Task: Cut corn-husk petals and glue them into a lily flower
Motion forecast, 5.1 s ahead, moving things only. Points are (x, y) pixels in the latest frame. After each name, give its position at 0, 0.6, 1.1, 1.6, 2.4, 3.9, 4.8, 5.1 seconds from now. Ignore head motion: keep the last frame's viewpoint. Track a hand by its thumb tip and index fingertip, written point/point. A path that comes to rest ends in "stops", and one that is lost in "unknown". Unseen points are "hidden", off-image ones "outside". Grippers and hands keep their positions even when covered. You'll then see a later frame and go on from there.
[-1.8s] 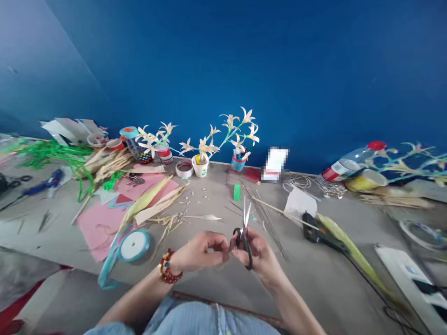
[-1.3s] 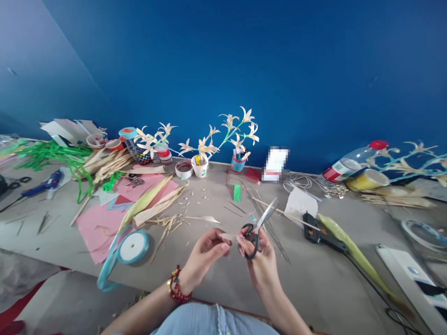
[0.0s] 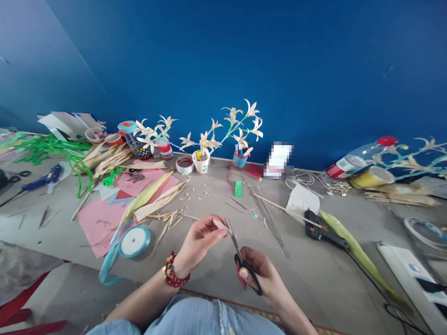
black-handled scissors: (240, 254) (241, 258) (245, 263) (253, 241) (246, 235) (236, 252) (248, 243) (253, 233)
small corn-husk petal: (220, 224) (220, 227) (224, 233) (228, 244) (227, 232) (227, 226) (228, 229) (234, 244)
left hand: (226, 229)/(225, 234) (226, 233)/(225, 237) (231, 243)/(228, 247) (232, 250)/(230, 253) (227, 235)/(224, 240) (225, 230)/(222, 237) (228, 233)/(226, 238) (230, 250)/(229, 253)
right hand: (240, 270)/(243, 271) (240, 274)/(250, 274) (250, 281)/(251, 279) (246, 262)/(247, 256) (235, 248)/(238, 245) (231, 264)/(241, 267) (238, 260)/(241, 256) (236, 246)/(241, 235)

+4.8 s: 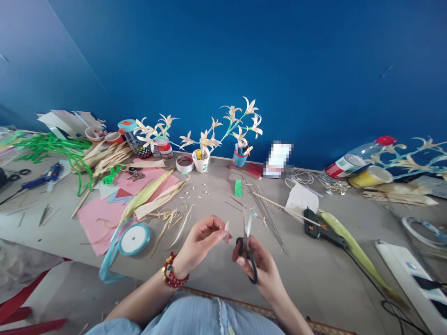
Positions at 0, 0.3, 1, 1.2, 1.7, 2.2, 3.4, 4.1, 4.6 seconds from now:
black-handled scissors: (247, 241) (252, 231) (250, 234) (252, 234) (249, 234) (255, 236) (247, 236) (243, 238) (243, 233)
small corn-husk petal: (227, 227) (233, 242) (226, 237) (227, 237) (224, 233) (228, 231) (223, 223) (227, 224) (230, 230)
left hand: (227, 230)/(225, 235) (229, 247)/(228, 251) (227, 237)/(224, 237) (226, 237)/(225, 237) (223, 233)/(224, 236) (224, 235)/(225, 223) (220, 227)/(223, 231) (224, 228)/(226, 234) (225, 232)/(225, 241)
right hand: (237, 258)/(240, 254) (235, 244)/(240, 233) (229, 245)/(237, 237) (229, 245)/(237, 237) (231, 244)/(238, 238) (233, 242)/(238, 237) (253, 243)/(256, 237) (250, 245)/(254, 246) (231, 230)/(233, 236)

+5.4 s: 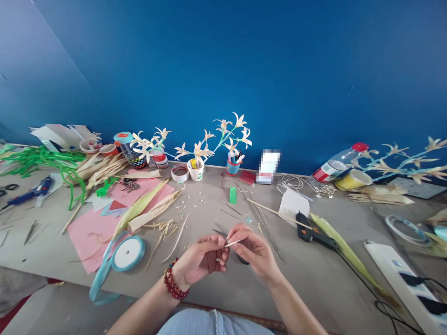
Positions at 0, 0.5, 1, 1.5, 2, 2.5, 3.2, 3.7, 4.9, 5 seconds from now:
small corn-husk petal: (234, 242) (229, 236) (230, 233) (231, 239) (226, 239) (226, 256) (231, 242) (232, 239) stops
long wooden stick: (279, 214) (276, 213) (258, 218) (224, 239) (224, 244) (228, 258) (246, 241) (252, 236) (248, 235) (248, 234)
left hand: (224, 242)/(222, 249) (221, 237)/(220, 241) (222, 234)/(222, 237) (223, 241)/(222, 244) (222, 246)/(220, 251) (221, 252)/(220, 257) (217, 251)/(222, 252) (218, 239)/(222, 239) (224, 241)/(222, 247) (223, 239)/(222, 246)
right hand: (235, 244)/(232, 245) (272, 212)/(272, 212) (258, 219)/(252, 220) (228, 241)/(226, 255) (227, 242)/(234, 268) (229, 254)/(237, 286) (234, 244)/(234, 245) (237, 237)/(240, 247) (236, 234)/(236, 243) (241, 230)/(236, 242)

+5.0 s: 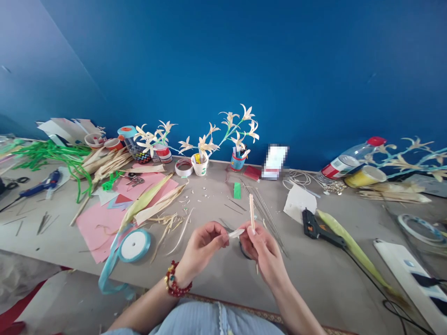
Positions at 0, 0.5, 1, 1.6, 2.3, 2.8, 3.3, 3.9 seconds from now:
small corn-husk petal: (236, 234) (236, 234) (233, 252) (241, 243) (231, 256) (233, 263) (234, 240) (231, 253)
long wooden stick: (254, 231) (231, 237) (236, 251) (234, 243) (235, 258) (237, 264) (244, 249) (235, 257)
left hand: (228, 235)/(226, 242) (229, 238)/(228, 245) (228, 247)/(228, 254) (228, 242)/(227, 247) (229, 254)/(229, 259) (231, 259)/(233, 264) (222, 239)/(224, 243) (226, 254)/(227, 255)
right hand: (247, 226)/(241, 237) (233, 237)/(242, 262) (239, 248)/(251, 282) (234, 245)/(241, 267) (238, 255)/(253, 285) (243, 265)/(258, 292) (245, 248)/(239, 262) (234, 249)/(245, 287)

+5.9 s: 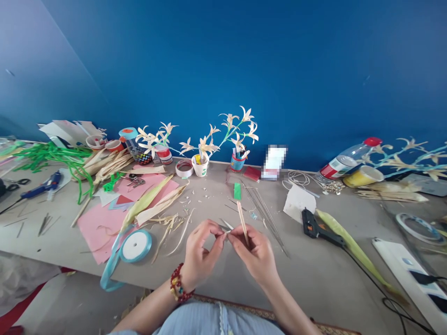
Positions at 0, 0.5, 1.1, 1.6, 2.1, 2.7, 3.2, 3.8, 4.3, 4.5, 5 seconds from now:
small corn-husk petal: (228, 233) (228, 233) (228, 230) (228, 233) (233, 238) (236, 234) (232, 245) (235, 252) (228, 227) stops
long wooden stick: (245, 234) (245, 235) (245, 235) (247, 234) (253, 233) (231, 236) (232, 249) (293, 268) (266, 241) (276, 237) (276, 237)
left hand: (220, 237)/(223, 240) (221, 238)/(223, 239) (222, 234)/(225, 238) (218, 233)/(222, 235) (227, 240)/(230, 249) (227, 240)/(228, 244) (229, 250)/(234, 255) (227, 251)/(228, 257) (225, 239)/(223, 244) (228, 241)/(225, 246) (226, 240)/(229, 249)
right hand: (230, 236)/(231, 242) (232, 236)/(234, 245) (232, 236)/(233, 242) (235, 234)/(236, 239) (236, 236)/(235, 240) (235, 243)/(238, 258) (233, 248)/(246, 277) (286, 246)/(275, 286) (263, 240)/(261, 241) (247, 238)/(243, 235) (229, 234)/(233, 241)

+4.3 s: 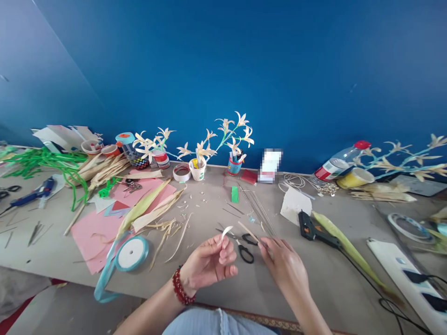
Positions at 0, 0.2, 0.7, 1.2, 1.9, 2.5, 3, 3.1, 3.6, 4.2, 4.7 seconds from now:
black-handled scissors: (242, 244) (242, 244) (242, 244) (242, 244) (241, 244) (241, 243) (254, 239) (254, 239) (254, 239) (254, 239) hidden
small corn-husk petal: (226, 232) (227, 236) (226, 235) (225, 233) (221, 228) stops
long wooden stick: (264, 245) (273, 241) stops
left hand: (223, 244)/(221, 249) (226, 246)/(224, 251) (225, 245)/(228, 255) (224, 238)/(221, 242) (220, 234)/(218, 239) (220, 229)/(218, 235) (221, 230)/(219, 236) (221, 230)/(219, 236) (222, 231)/(220, 237) (224, 232)/(220, 238) (220, 229)/(219, 235)
right hand: (262, 244)/(260, 245) (245, 243)/(241, 239) (228, 239)/(232, 246) (227, 234)/(230, 243) (251, 248)/(250, 240) (248, 243)/(247, 240) (225, 228)/(226, 234) (225, 227)/(226, 234) (224, 228)/(227, 236) (224, 229)/(227, 237) (223, 227)/(225, 234)

